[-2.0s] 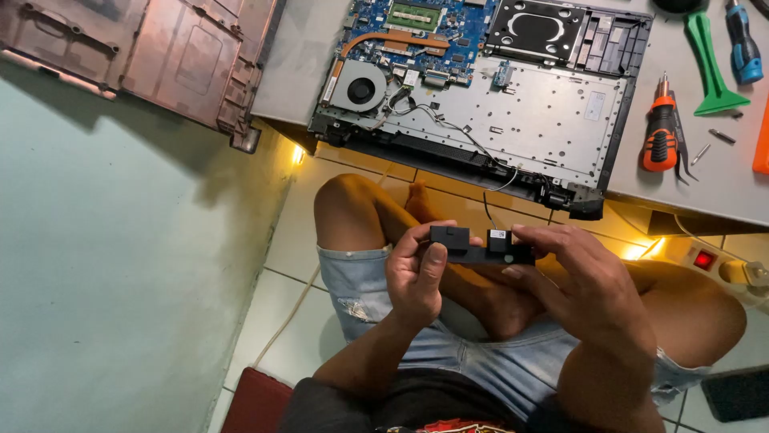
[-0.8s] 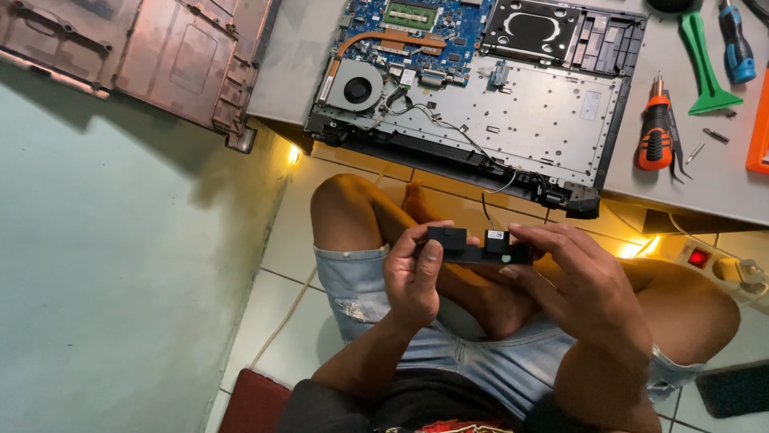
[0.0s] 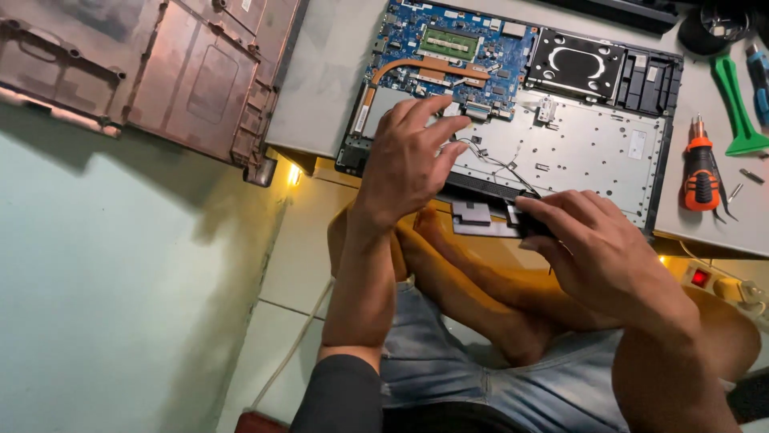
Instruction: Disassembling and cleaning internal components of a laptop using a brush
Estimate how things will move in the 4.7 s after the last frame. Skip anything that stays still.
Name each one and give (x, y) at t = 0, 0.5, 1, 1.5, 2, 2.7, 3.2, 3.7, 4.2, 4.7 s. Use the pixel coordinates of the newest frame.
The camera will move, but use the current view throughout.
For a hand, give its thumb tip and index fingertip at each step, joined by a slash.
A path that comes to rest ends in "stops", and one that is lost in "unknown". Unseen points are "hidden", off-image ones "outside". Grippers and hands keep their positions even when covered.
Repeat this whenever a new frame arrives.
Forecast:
black laptop speaker module: (499, 221) (485, 224) (498, 196) (504, 197) (501, 195) (503, 188) (488, 168) (479, 179) stops
left hand: (462, 145)/(467, 118) (451, 145)/(476, 149) (478, 157)/(480, 156) (488, 157)/(484, 158) (462, 152)/(486, 146) (456, 148)/(485, 138) (428, 155)/(426, 147) (443, 187)/(448, 153) (445, 182)/(443, 152) (443, 180)/(441, 150)
right hand: (526, 244)/(516, 201) (525, 236)/(500, 204) (534, 220)/(516, 187) (540, 220)/(520, 184) (535, 215)/(520, 185) (530, 210)/(524, 174) (513, 195)/(518, 165) (508, 202)/(510, 176) (505, 197)/(509, 175) (525, 203)/(532, 182)

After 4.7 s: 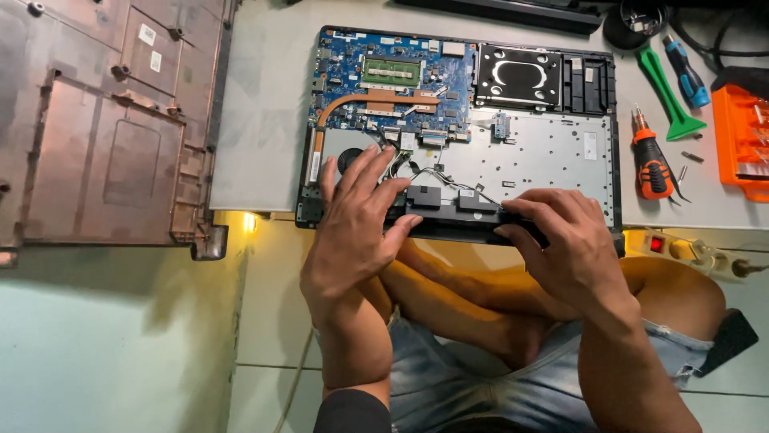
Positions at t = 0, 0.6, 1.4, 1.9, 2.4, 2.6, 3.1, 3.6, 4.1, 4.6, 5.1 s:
left hand: (418, 219)/(409, 188) (416, 220)/(409, 186) (418, 218)/(409, 213) (414, 220)/(406, 210) (417, 219)/(408, 203) (419, 221)/(416, 195) (440, 215)/(419, 175) (459, 218)/(435, 175) (462, 221)/(432, 165) (501, 315)/(494, 277) (553, 246)/(533, 235)
right hand: (504, 228)/(507, 205) (502, 229)/(507, 209) (478, 245)/(502, 213) (488, 241)/(502, 220) (494, 234)/(503, 219) (488, 238)/(497, 211) (493, 226)/(494, 194) (483, 161)/(461, 135) (557, 186)/(557, 144) (611, 266)/(634, 234) (590, 266)/(622, 227)

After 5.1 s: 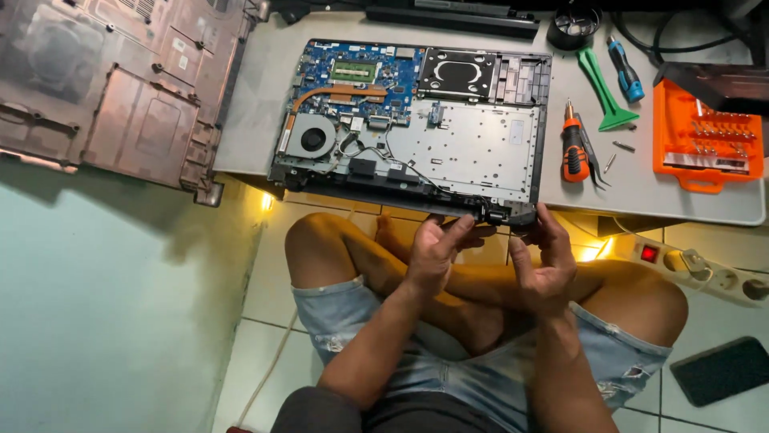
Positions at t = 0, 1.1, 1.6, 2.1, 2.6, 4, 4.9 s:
left hand: (475, 216)/(471, 212) (512, 213)/(509, 227) (430, 199)/(436, 236) (380, 193)/(394, 211) (398, 190)/(403, 202) (359, 137)/(376, 129) (367, 135)/(365, 109)
right hand: (514, 240)/(545, 205) (516, 249)/(542, 217) (519, 248)/(544, 219) (517, 246)/(546, 218) (514, 247)/(543, 217) (515, 254)/(537, 221) (554, 252)/(571, 232)

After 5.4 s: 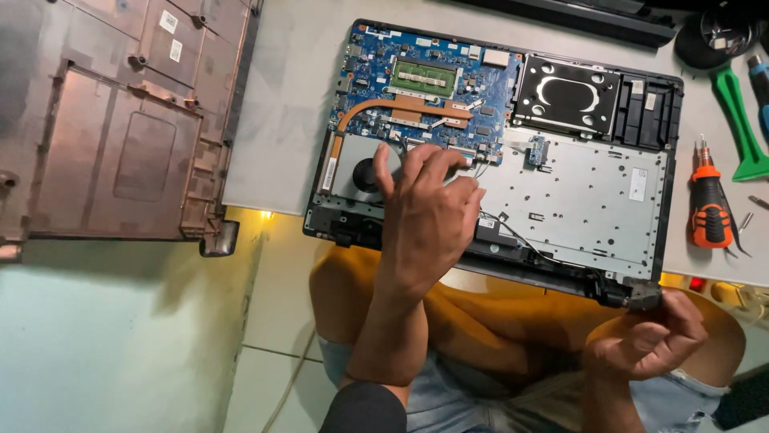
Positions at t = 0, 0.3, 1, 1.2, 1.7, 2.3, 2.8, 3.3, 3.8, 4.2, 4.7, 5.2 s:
left hand: (481, 195)/(472, 196) (432, 187)/(434, 173) (443, 229)/(390, 146) (480, 249)/(424, 146) (476, 251)/(447, 154) (472, 253)/(442, 148) (497, 261)/(473, 148) (478, 254)/(461, 155) (449, 234)/(420, 151) (335, 196)/(293, 155) (305, 195)/(291, 151) (301, 197)/(288, 153)
right hand: (659, 335)/(667, 304) (659, 331)/(668, 304) (641, 314)/(664, 301) (633, 322)/(662, 302) (625, 327)/(661, 297) (623, 323)/(660, 294) (624, 319)/(656, 292) (628, 321)/(658, 290) (621, 312)/(654, 289) (513, 309)/(549, 266) (404, 294)/(409, 227) (387, 281)/(391, 278)

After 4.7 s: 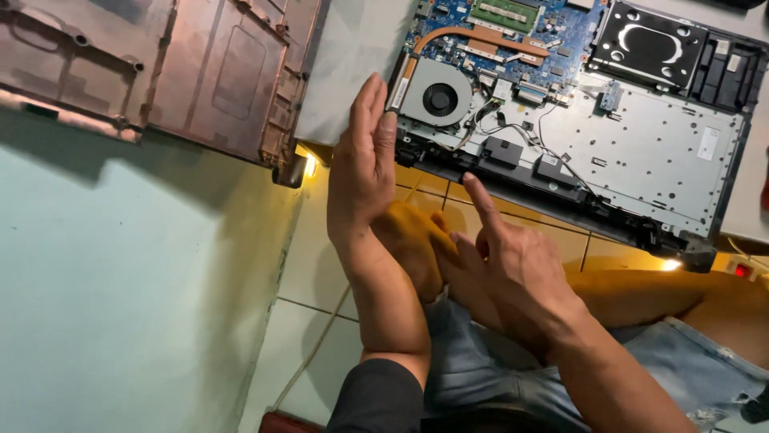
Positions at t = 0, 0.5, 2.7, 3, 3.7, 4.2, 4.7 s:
blue-handled cleaning brush: hidden hidden hidden hidden (452, 209) (486, 219) (502, 219)
left hand: (388, 119)/(379, 77) (384, 121)/(374, 79) (402, 104)/(389, 79) (387, 109)/(385, 83) (380, 115)/(385, 91) stops
right hand: (456, 242)/(471, 175) (448, 221)/(451, 219) unknown

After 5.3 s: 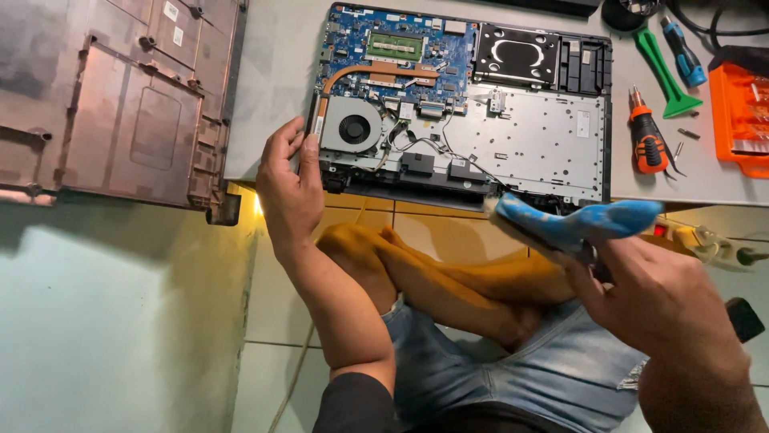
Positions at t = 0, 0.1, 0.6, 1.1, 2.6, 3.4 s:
blue-handled cleaning brush: (565, 225) (595, 223) (642, 234) (463, 209) (637, 75) outside
right hand: (583, 262)/(605, 256) (603, 264)/(621, 254) (632, 269)/(663, 260) (499, 240)/(505, 221) (636, 120)/(651, 104) outside

